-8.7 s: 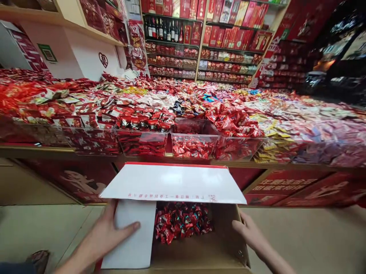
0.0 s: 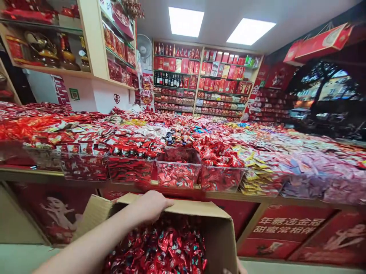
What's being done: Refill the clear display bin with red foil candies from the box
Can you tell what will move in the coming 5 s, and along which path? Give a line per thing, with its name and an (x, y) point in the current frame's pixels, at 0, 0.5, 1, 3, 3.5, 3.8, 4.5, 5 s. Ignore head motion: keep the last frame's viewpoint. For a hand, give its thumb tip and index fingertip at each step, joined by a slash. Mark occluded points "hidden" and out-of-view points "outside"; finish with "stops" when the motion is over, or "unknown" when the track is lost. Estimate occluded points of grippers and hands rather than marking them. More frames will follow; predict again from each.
cardboard box of candies: (163, 242) (171, 230) (166, 192) (164, 190) (163, 190) (165, 191) (163, 218) (171, 210)

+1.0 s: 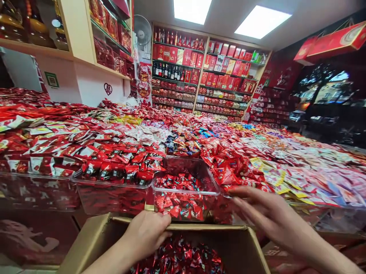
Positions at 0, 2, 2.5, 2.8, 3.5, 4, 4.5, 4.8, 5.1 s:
cardboard box of candies: (169, 253) (167, 252) (165, 252) (169, 253) outside outside stops
red foil candy: hidden hidden hidden hidden hidden hidden (168, 259) (176, 262) (181, 258)
left hand: (167, 231)/(164, 228) (167, 222)/(167, 223) (168, 222)/(166, 223) (168, 222)/(167, 222) (168, 229)/(170, 225) outside/(176, 267) (165, 244)/(165, 249) (176, 253)/(174, 256) (176, 266)/(175, 270)
right hand: (233, 202)/(224, 193) (170, 181)/(168, 181) (185, 183)/(177, 179) unknown

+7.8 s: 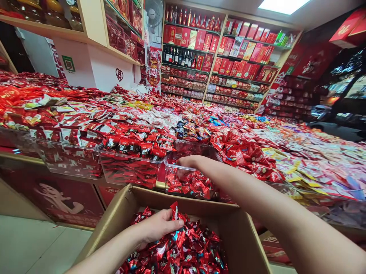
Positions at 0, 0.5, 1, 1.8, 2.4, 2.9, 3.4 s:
red foil candy with blue end: hidden hidden (176, 226) (186, 207) (181, 153) hidden hidden
red foil candy with white stripe: (174, 211) (175, 208) (171, 201) stops
left hand: (184, 222)/(190, 215) (185, 219)/(188, 222) (183, 210)/(186, 216) (182, 205)/(182, 215) (179, 204)/(175, 215) unknown

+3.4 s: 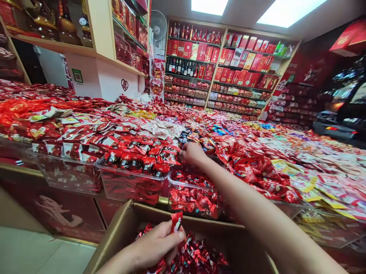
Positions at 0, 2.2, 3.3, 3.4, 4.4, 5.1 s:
left hand: (184, 232)/(184, 243) (181, 216)/(182, 227) (184, 217)/(181, 229) (182, 216)/(181, 227) (187, 241)/(184, 252) (171, 209)/(176, 216)

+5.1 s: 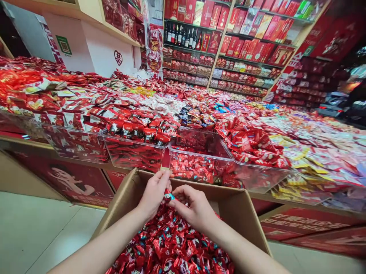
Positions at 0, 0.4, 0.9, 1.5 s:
red foil candy with blue end: (169, 196) (183, 183) hidden hidden
left hand: (170, 171)/(174, 178) (177, 178)/(180, 181) (183, 200)/(185, 204) (180, 204)/(181, 208)
right hand: (173, 206)/(173, 199) (196, 182)/(191, 177) (198, 141)/(195, 140) (181, 143)/(184, 144)

